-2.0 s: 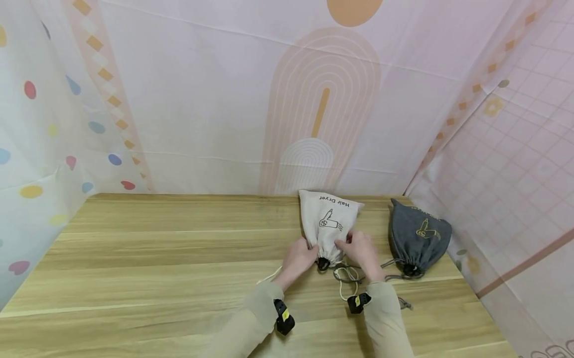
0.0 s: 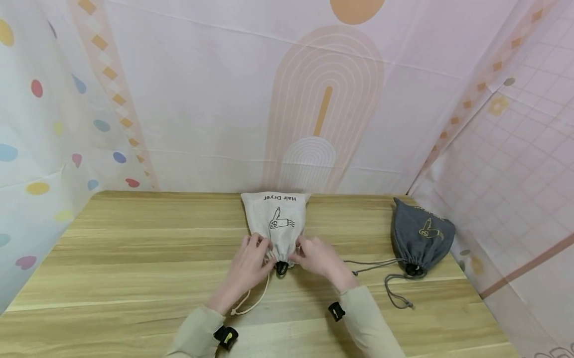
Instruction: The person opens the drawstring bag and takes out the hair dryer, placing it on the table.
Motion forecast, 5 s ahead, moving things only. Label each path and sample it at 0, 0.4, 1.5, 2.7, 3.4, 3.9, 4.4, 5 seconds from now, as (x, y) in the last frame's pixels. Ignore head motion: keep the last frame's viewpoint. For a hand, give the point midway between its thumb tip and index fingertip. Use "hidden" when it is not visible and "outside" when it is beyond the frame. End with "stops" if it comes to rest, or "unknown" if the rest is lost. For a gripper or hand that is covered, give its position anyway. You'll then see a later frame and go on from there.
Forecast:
left hand: (260, 253) (262, 257) (259, 253) (237, 251) (246, 256) (240, 220) (233, 213) (233, 217)
right hand: (279, 251) (276, 254) (277, 257) (303, 253) (312, 248) (289, 268) (282, 263) (278, 260)

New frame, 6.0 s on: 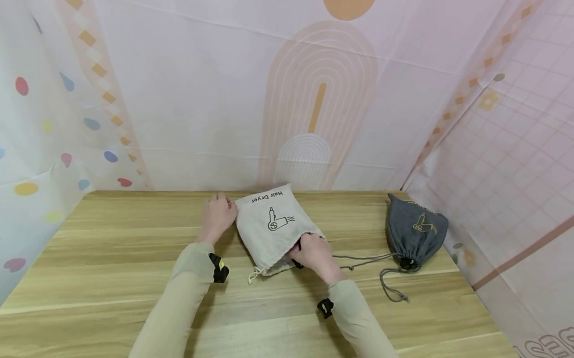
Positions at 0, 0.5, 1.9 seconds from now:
right hand: (282, 252) (284, 251) (297, 241)

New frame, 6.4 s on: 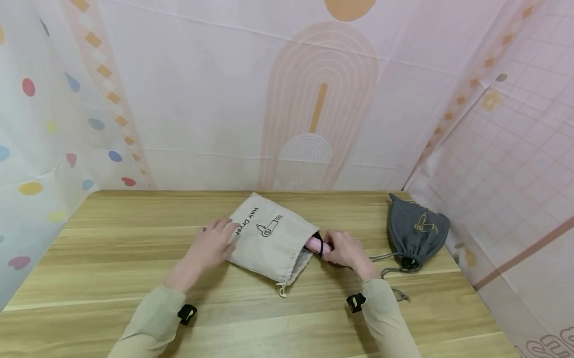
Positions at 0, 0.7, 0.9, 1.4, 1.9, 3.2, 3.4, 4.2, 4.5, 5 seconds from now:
left hand: (226, 233) (229, 249) (225, 248) (224, 244) (235, 238) (267, 206) (263, 206) (259, 207) (247, 220) (237, 256)

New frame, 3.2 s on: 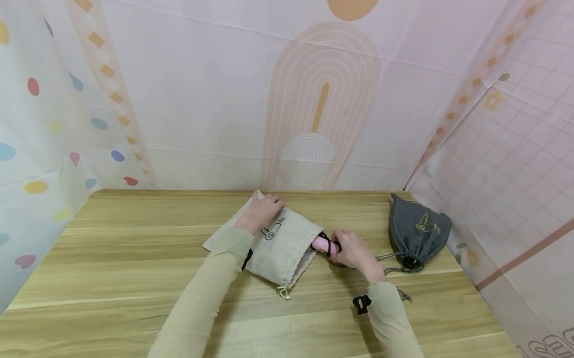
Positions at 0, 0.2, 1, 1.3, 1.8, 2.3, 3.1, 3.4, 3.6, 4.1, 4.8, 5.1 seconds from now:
pink hair dryer: (318, 243) (319, 244) (320, 246) (320, 246) (321, 246) (320, 247) (311, 248) stops
left hand: (268, 206) (265, 206) (261, 207) (250, 219) (239, 256) (232, 256) (224, 249) (224, 248) (225, 247) (228, 248) (226, 245) (223, 243)

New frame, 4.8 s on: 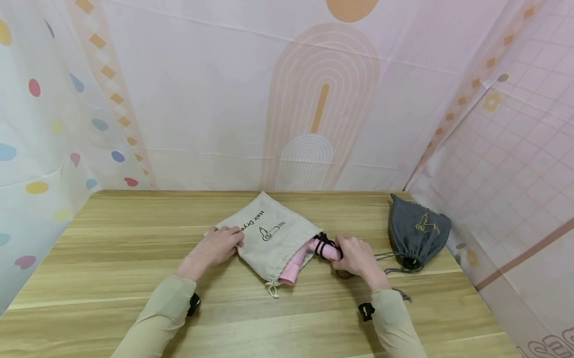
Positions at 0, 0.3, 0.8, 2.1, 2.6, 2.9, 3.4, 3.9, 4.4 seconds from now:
beige drawstring bag: (265, 236) (264, 235) (264, 234) (259, 235) (251, 230) (247, 230) (245, 231) stops
pink hair dryer: (309, 250) (307, 250) (305, 251) (303, 258) (306, 256) (310, 253) (303, 228) (281, 208) (269, 200)
left hand: (226, 245) (224, 243) (222, 240) (244, 241) (239, 235) (233, 233) (231, 236) (229, 238) (233, 249)
right hand: (322, 255) (323, 255) (322, 254) (320, 255) (325, 256) (329, 254) (321, 239) (296, 228) (285, 221)

